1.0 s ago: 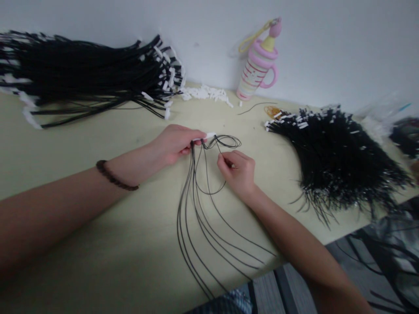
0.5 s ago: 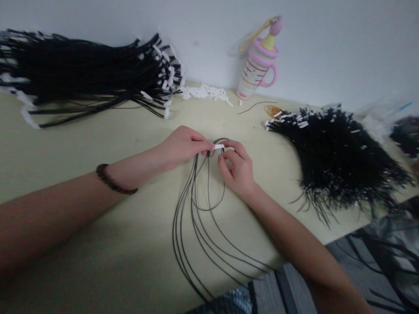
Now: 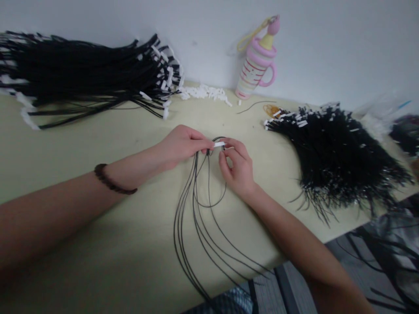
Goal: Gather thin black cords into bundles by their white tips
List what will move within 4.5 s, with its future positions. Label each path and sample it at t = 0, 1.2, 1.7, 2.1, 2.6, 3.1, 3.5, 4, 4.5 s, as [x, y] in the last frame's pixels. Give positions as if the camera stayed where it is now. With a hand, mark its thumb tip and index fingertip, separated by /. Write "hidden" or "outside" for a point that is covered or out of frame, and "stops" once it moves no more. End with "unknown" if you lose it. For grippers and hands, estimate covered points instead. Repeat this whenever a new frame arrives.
black cord bundle with white connectors: [209, 152] [206, 151] [204, 145] [202, 144] [202, 145] [203, 150] [206, 156] [200, 137] [210, 172]
left hand: [214, 146]/[212, 151] [212, 146]/[210, 149] [209, 140]/[206, 145] [206, 140]/[200, 145] [205, 140]/[199, 143] [210, 145]/[207, 150] [212, 152]/[212, 156] [204, 129]/[202, 133] [213, 172]/[212, 173]
right hand: [222, 156]/[217, 157] [206, 174]/[199, 176] [297, 119]/[292, 118] [225, 159]/[226, 165] [223, 161]/[224, 168] [222, 161]/[223, 166] [221, 162]/[220, 168] [227, 153]/[224, 152] [243, 140]/[241, 137]

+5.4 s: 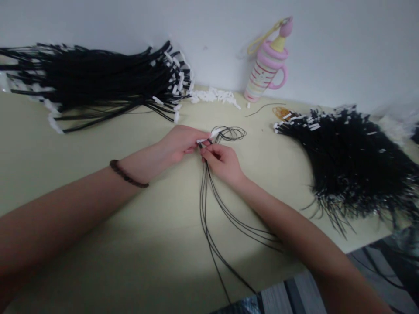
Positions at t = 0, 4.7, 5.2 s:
left hand: [214, 137]/[209, 141] [208, 132]/[202, 134] [211, 135]/[208, 142]
right hand: [202, 150]/[204, 159] [220, 156]/[222, 163] [218, 154]/[218, 159]

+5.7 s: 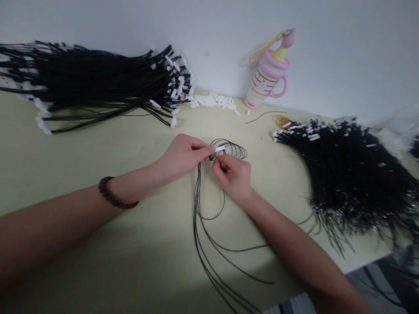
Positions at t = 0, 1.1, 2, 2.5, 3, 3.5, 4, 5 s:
black cord bundle with white connectors: [211, 158] [193, 123] [199, 129] [202, 157] [209, 168] [210, 160] stops
left hand: [214, 150]/[212, 159] [196, 111]/[197, 118] [201, 114]/[202, 118] [210, 146]/[208, 154] [217, 164]/[212, 169] [216, 155]/[212, 159] [216, 153]/[213, 159] unknown
right hand: [217, 162]/[216, 169] [222, 152]/[219, 149] [218, 165]/[208, 158] [235, 150]/[221, 150] [233, 148]/[230, 146] [200, 172]/[203, 178] [207, 173]/[206, 176] [333, 102]/[324, 101]

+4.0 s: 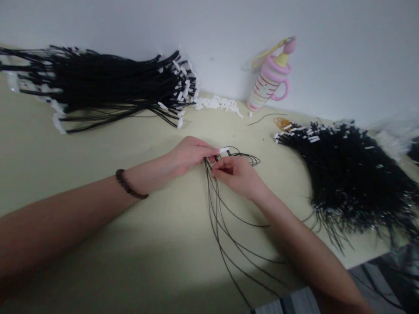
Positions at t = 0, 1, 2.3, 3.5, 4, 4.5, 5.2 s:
black cord bundle with white connectors: [215, 159] [216, 157] [214, 151] [219, 160] [216, 143] [219, 173] [213, 155]
right hand: [213, 172]/[211, 175] [332, 107]/[324, 106] [228, 158]/[224, 165] [225, 160]/[224, 165] [227, 157]/[222, 155] [253, 147]/[252, 131] [208, 165]/[206, 174]

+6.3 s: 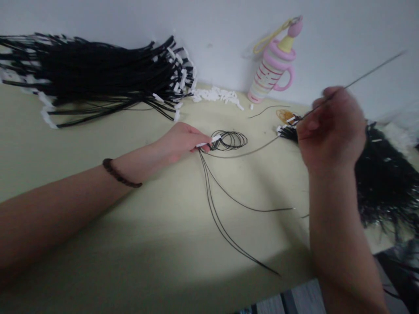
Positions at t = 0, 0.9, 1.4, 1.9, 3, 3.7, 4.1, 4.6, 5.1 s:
right hand: [328, 101]/[307, 123] [224, 159]/[223, 169] [221, 161]/[222, 170] [223, 159]/[224, 169] [218, 157]/[220, 166] stops

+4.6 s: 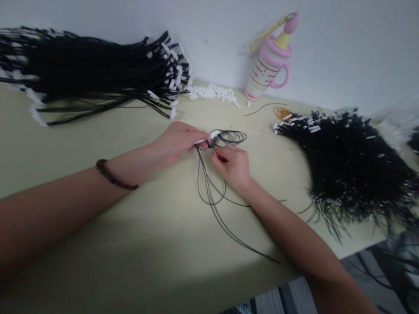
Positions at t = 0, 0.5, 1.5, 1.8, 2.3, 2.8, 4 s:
black cord bundle with white connectors: [208, 143] [208, 144] [202, 125] [203, 131] [211, 160] [210, 148] [208, 146]
right hand: [215, 153]/[217, 163] [215, 154]/[217, 163] [224, 151]/[221, 155] [233, 157]/[232, 162] [251, 128]/[239, 125] [200, 165]/[201, 171] outside/[353, 106]

